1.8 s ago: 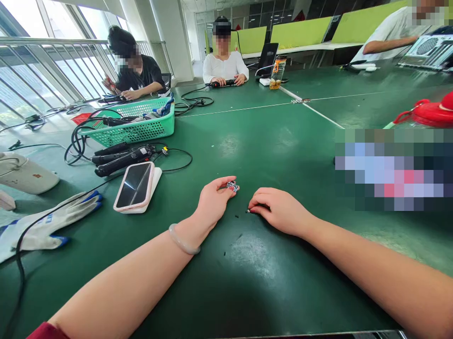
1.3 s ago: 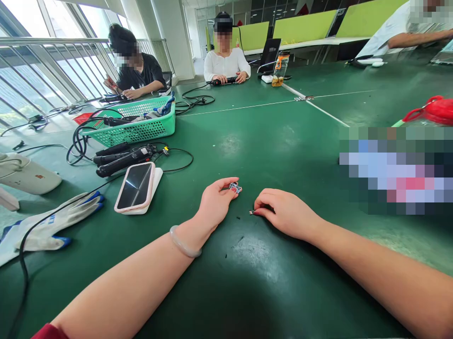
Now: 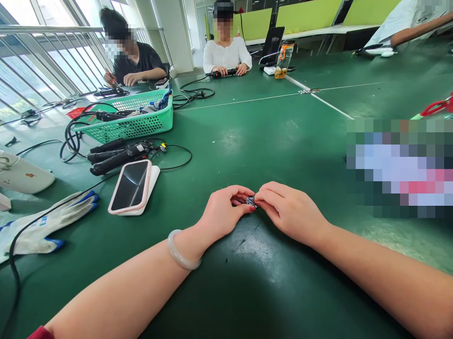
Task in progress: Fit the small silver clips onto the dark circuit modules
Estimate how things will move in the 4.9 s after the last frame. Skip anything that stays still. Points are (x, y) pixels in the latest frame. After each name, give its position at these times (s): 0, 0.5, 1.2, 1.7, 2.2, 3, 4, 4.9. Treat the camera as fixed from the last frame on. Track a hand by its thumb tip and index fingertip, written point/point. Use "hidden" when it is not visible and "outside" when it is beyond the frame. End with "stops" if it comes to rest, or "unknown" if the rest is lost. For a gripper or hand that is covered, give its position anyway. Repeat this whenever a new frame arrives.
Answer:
small dark circuit module: (250, 201) (240, 188) (250, 197) (249, 194) (247, 193) (249, 194) (251, 200) hidden
left hand: (253, 208)/(255, 196) (243, 192)/(240, 184) (257, 205)/(246, 196) (257, 200)/(247, 193) (253, 198)/(246, 189) (254, 201)/(247, 191) (258, 210)/(249, 200) (218, 190)/(226, 182)
right hand: (259, 201)/(256, 205) (247, 222)/(240, 219) (263, 197)/(258, 201) (265, 198)/(255, 196) (262, 203)/(261, 210) (267, 201)/(266, 205) (263, 197)/(258, 200) (260, 195)/(262, 199)

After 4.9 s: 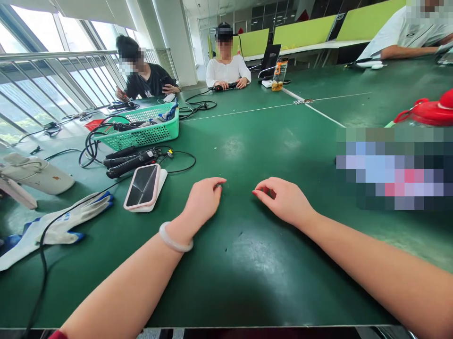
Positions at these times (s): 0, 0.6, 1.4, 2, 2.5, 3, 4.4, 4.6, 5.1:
small dark circuit module: hidden hidden hidden hidden hidden hidden (248, 201) (248, 202) (232, 189)
left hand: (219, 188)/(226, 181) (187, 186)/(189, 183) (235, 187)/(242, 183) (236, 186)/(243, 187) (219, 182)/(225, 186) (242, 198)/(247, 202) (249, 207)/(256, 186) (248, 208)/(258, 186) (235, 190)/(241, 188)
right hand: (255, 192)/(257, 196) (259, 190)/(261, 199) (251, 198)/(251, 199) (249, 209)/(246, 212) (251, 200)/(249, 205) (258, 195)/(249, 197) (251, 197)/(248, 198) (251, 199)/(248, 202) (253, 206)/(252, 207)

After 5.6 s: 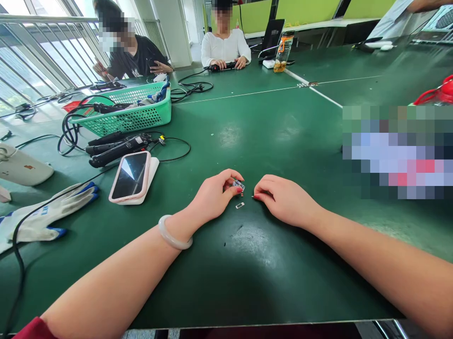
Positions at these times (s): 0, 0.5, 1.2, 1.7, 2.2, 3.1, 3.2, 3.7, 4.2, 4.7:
small dark circuit module: (239, 185) (246, 196) (233, 182) (234, 182) (235, 185) (232, 173) (235, 178) (241, 186) (243, 189) (243, 185)
left hand: (240, 188)/(243, 182) (253, 203)/(250, 191) (237, 187)/(232, 180) (236, 188)/(233, 182) (237, 190)/(234, 183) (238, 177)/(231, 172) (239, 181)/(232, 175) (247, 191)/(238, 184) (252, 198)/(240, 188) (253, 193)/(240, 187)
right hand: (257, 193)/(258, 200) (253, 194)/(253, 199) (247, 196)/(242, 198) (242, 197)/(244, 198) (249, 190)/(249, 197) (245, 197)/(236, 194) (243, 200)/(235, 197) (249, 188)/(246, 192) (251, 185)/(250, 191) (255, 187)/(251, 188)

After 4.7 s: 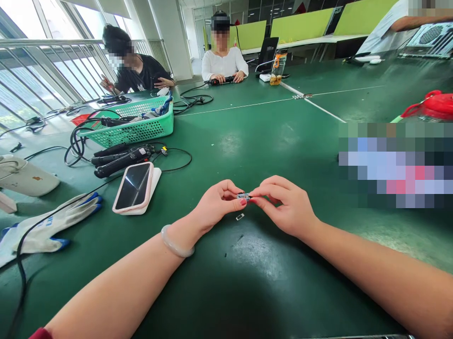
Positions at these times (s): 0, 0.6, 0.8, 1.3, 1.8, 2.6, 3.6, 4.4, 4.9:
small dark circuit module: (243, 196) (242, 196) (237, 190) (233, 184) (237, 189) (241, 197) (243, 202) (244, 198) hidden
rectangular silver frame clip: (240, 217) (240, 217) (240, 217) (240, 218) (245, 212) (252, 201) hidden hidden hidden
left hand: (252, 204)/(240, 197) (250, 201)/(239, 195) (244, 193)/(234, 189) (240, 188)/(231, 185) (243, 193)/(234, 188) (246, 204)/(239, 195) (250, 211)/(240, 202) (248, 200)/(251, 193) (175, 183)/(183, 178)
right hand: (254, 197)/(250, 198) (257, 200)/(247, 199) (253, 202)/(244, 195) (244, 220)/(240, 218) (249, 207)/(249, 214) (260, 200)/(255, 204) (253, 197)/(250, 203) (245, 205)/(250, 203) (260, 189)/(259, 194)

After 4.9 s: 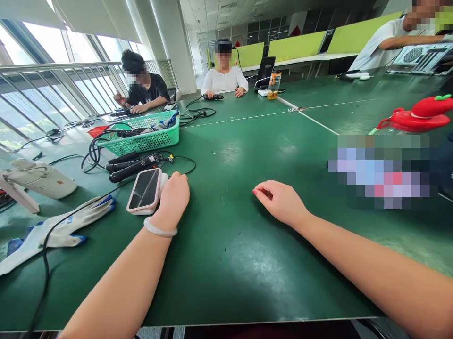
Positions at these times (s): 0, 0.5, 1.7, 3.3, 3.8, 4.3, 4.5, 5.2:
left hand: (182, 186)/(189, 182) (181, 184)/(186, 182) (218, 185)/(223, 184) (233, 194)/(240, 194) (232, 193)/(239, 194) (230, 188)/(236, 188) (228, 186)/(235, 186) (230, 191)/(238, 192)
right hand: (256, 191)/(255, 196) (257, 192)/(256, 198) (246, 203)/(244, 205) unknown

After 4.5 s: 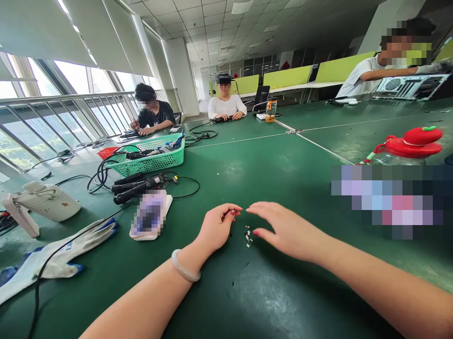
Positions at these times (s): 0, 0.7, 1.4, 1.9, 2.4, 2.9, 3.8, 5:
small dark circuit module: (233, 213) (237, 218) (244, 222) (247, 221) (247, 224) (247, 225) (237, 217) (244, 225)
left hand: (235, 210)/(242, 210) (237, 215)/(245, 216) (243, 220)/(252, 216) (247, 228)/(254, 217) (247, 230)/(252, 213) (252, 231)/(254, 211) (241, 219)/(243, 213) (245, 230)/(251, 220)
right hand: (255, 230)/(245, 211) (247, 235)/(245, 239) (250, 227)/(247, 229) (255, 223)/(252, 221) (255, 225)/(251, 220) (254, 227)/(248, 219) (252, 239)/(248, 234) (251, 237)/(251, 239)

